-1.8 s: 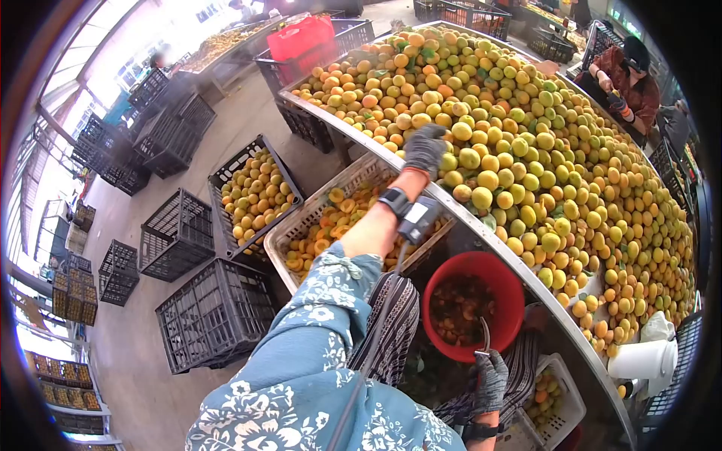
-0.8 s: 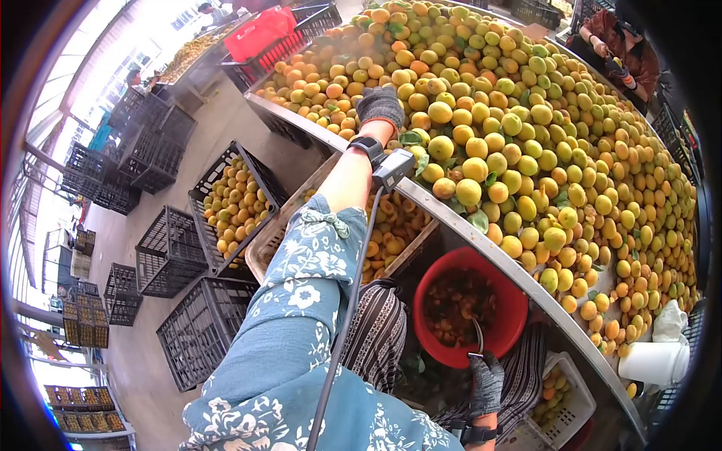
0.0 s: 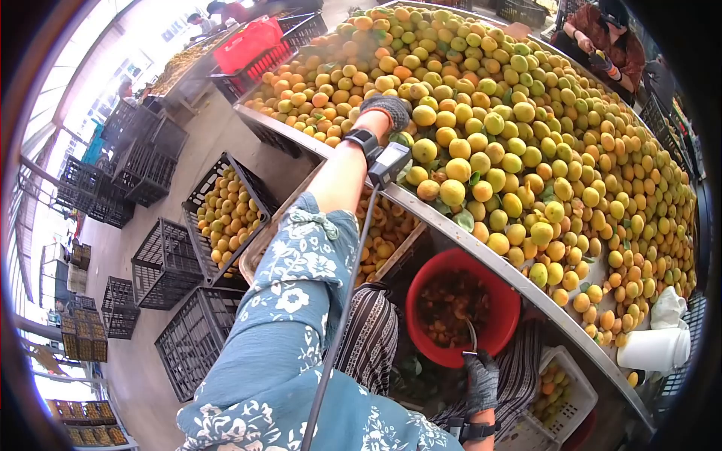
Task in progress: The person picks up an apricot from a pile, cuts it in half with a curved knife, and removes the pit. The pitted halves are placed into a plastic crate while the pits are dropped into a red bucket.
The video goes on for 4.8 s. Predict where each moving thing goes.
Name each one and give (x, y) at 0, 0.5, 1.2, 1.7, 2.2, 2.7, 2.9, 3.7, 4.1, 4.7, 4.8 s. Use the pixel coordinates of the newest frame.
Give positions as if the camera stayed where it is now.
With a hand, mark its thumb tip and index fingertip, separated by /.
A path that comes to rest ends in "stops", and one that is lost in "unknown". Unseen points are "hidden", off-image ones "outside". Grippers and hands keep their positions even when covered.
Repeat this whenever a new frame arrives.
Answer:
curved knife with red handle: (470, 354) (470, 352) (456, 333) (465, 332) (476, 331) (549, 399) (549, 405) (547, 432) (548, 434) (531, 395) (531, 392)
yellow-orange apricot: hidden (402, 118) (549, 343) (570, 395) (551, 385) (557, 386) (548, 391) hidden hidden hidden hidden
left hand: (401, 119)/(404, 113) (406, 127)/(397, 107) (536, 360)/(552, 337) (569, 402)/(571, 392) (550, 392)/(555, 379) (549, 398)/(565, 378) (534, 396)/(557, 380) (535, 387)/(540, 377) (502, 446)/(520, 433) (509, 420)/(504, 420) (509, 418)/(505, 417)
right hand: (467, 356)/(466, 356) (467, 353)/(466, 353) (453, 334)/(450, 333) (437, 338)/(440, 330) (475, 334)/(468, 330) (557, 396)/(550, 384) (550, 398)/(546, 391) (548, 429)/(545, 422) (547, 432)/(556, 421) outside outside

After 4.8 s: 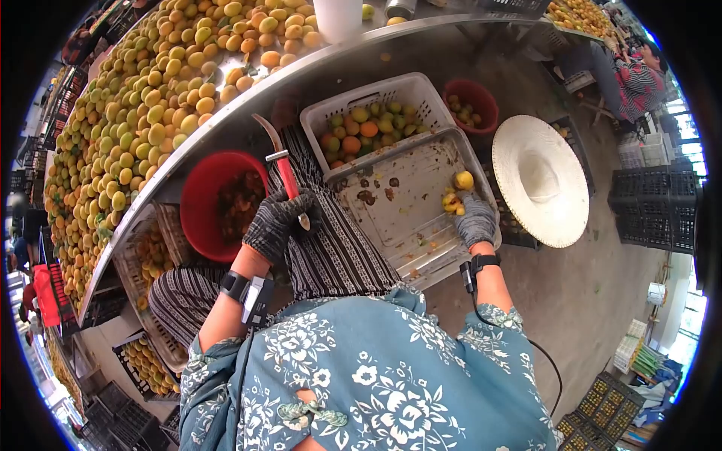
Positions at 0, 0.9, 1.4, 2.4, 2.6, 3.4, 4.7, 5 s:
curved knife with red handle: (281, 163) (286, 159) stops
split orange apricot: (451, 202) (439, 198) (423, 191) (423, 191) (423, 191) (403, 189) hidden hidden
right hand: (461, 211)/(464, 190) (442, 205)/(443, 186) (435, 189)/(439, 180) (461, 181)/(461, 169) (443, 183)/(442, 171) (415, 189)/(417, 173) (463, 209)/(467, 198) (478, 217)/(477, 199)

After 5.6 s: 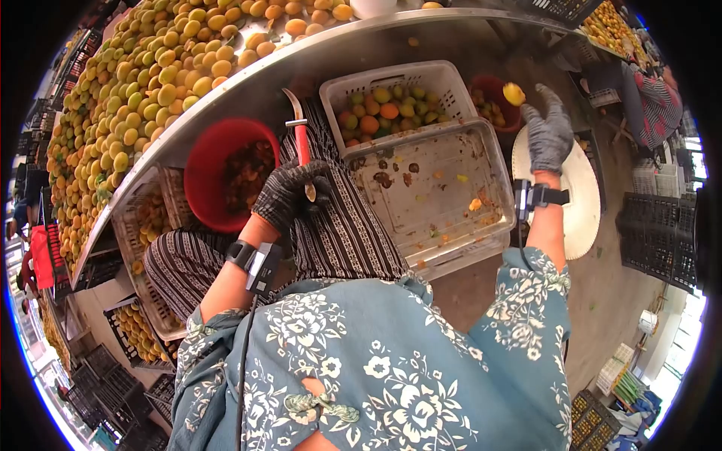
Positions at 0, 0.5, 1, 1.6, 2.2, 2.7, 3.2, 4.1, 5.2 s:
curved knife with red handle: (299, 130) (297, 132) (291, 135) (204, 148) (260, 119) (244, 117) (230, 118) (135, 142) (158, 135)
small apricot scrap: (475, 204) (473, 201) (448, 192) (225, 134) hidden hidden hidden hidden hidden
yellow-green apricot: hidden hidden hidden hidden hidden hidden (124, 112) (99, 156) (100, 159)
left hand: (318, 166)/(325, 169) (316, 167)/(323, 169) (308, 168)/(315, 172) (233, 172)/(234, 170) (253, 182)/(251, 164) (168, 85)/(157, 83) (121, 113)/(122, 100) (90, 160)/(100, 141) (102, 153)/(103, 151)
right hand: (531, 106)/(541, 91) (473, 207)/(485, 191) (457, 193)/(456, 189) (275, 113)/(270, 88) (233, 149)/(233, 143) (242, 121)/(244, 121) (230, 121)/(232, 125) (130, 138)/(140, 143) (153, 131)/(159, 137)

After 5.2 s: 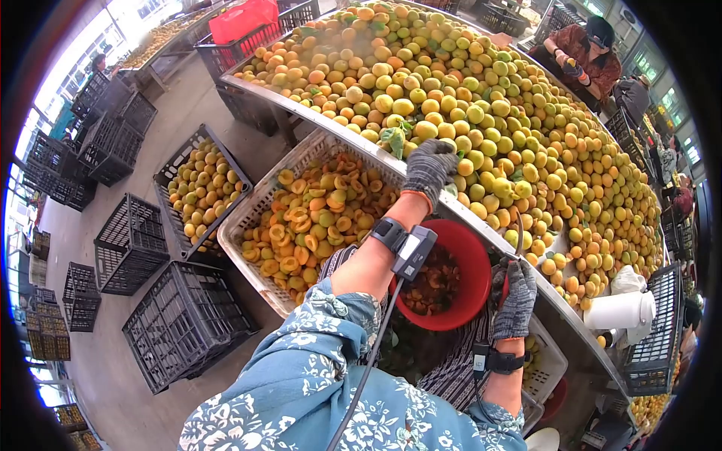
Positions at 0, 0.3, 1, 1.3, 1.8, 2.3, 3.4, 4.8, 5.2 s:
curved knife with red handle: (512, 263) (499, 261) (503, 280) (506, 283) (513, 280) (504, 268) (488, 257) (493, 259) (499, 241)
large yellow apricot: hidden hidden (427, 134) (453, 130) (503, 218) (506, 229) (498, 214) (499, 216) (505, 223)
left hand: (458, 156)/(454, 148) (402, 124)/(395, 119) (431, 141)/(426, 118) (456, 149)/(448, 118) (506, 227)/(508, 196) (508, 234)/(514, 217) (503, 214)/(508, 209) (496, 197)/(503, 212) (509, 206)/(513, 217)
right hand: (516, 259)/(508, 260) (503, 263)/(495, 263) (507, 281)/(500, 278) (510, 285)/(500, 284) (519, 282)/(508, 275) (509, 271)/(500, 266) (488, 260)/(482, 253) (495, 260)/(485, 258) (496, 244)/(489, 239)

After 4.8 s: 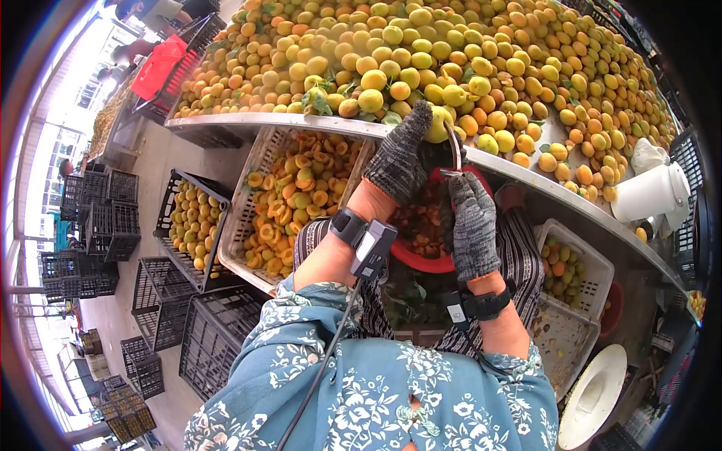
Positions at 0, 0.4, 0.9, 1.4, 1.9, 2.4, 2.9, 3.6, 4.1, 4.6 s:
curved knife with red handle: (453, 176) (457, 152) (450, 177) (453, 162) (453, 173) (461, 174) (467, 160) (469, 166) (456, 172) (456, 160)
large yellow apricot: (437, 124) (446, 129) (434, 123) (451, 140) (447, 143) (457, 154) (456, 133) (456, 132) (443, 129) (448, 137)
left hand: (418, 104)/(443, 117) (437, 107)/(457, 118) (431, 107)/(443, 114) (442, 115)/(454, 126) (440, 112)/(457, 126) (466, 133)/(463, 136) (466, 128)/(460, 129) (449, 124)/(459, 121) (431, 108)/(443, 112) (438, 110)/(447, 122)
right hand: (456, 176)/(444, 178) (453, 157)/(446, 154) (447, 183)/(443, 177) (445, 169)/(441, 157) (447, 176)/(448, 160) (456, 173)/(448, 168) (470, 164)/(461, 158) (467, 170)/(462, 160) (453, 176)/(450, 168) (450, 170)/(450, 154)

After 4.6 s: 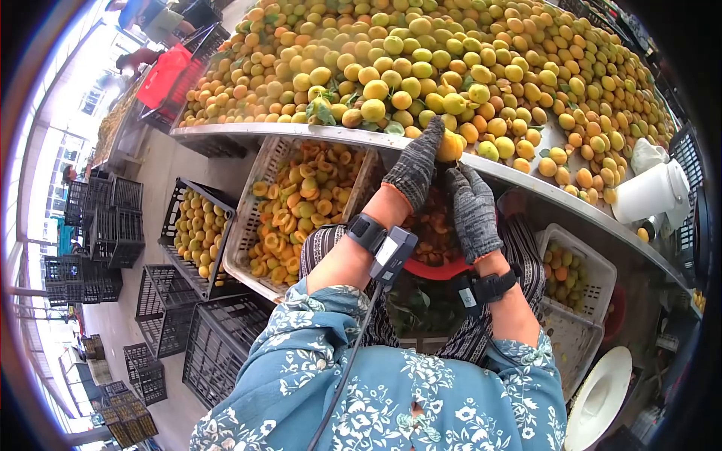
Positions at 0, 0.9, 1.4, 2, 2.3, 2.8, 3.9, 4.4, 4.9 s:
curved knife with red handle: (457, 168) (465, 205) (525, 178) (539, 179) (592, 165) (584, 164) (557, 173) (561, 180) (567, 172)
large yellow apricot: (449, 145) (437, 145) (495, 176) (483, 185) (495, 194) (500, 200) (495, 200) (498, 204) (498, 214)
left hand: (439, 119)/(448, 130) (427, 126)/(443, 139) (472, 169)/(478, 161) (481, 175)/(488, 186) (494, 182)/(501, 190) (500, 230)/(513, 204) (476, 251)/(499, 232) (486, 252)/(507, 229) (480, 255)/(498, 231)
right hand: (451, 178)/(452, 162) (471, 204)/(462, 198) (505, 180)/(499, 169) (516, 185)/(514, 169) (573, 154)/(560, 149) (556, 151)/(550, 139) (520, 156)/(526, 144) (531, 160)/(534, 150) (534, 162)/(529, 152)

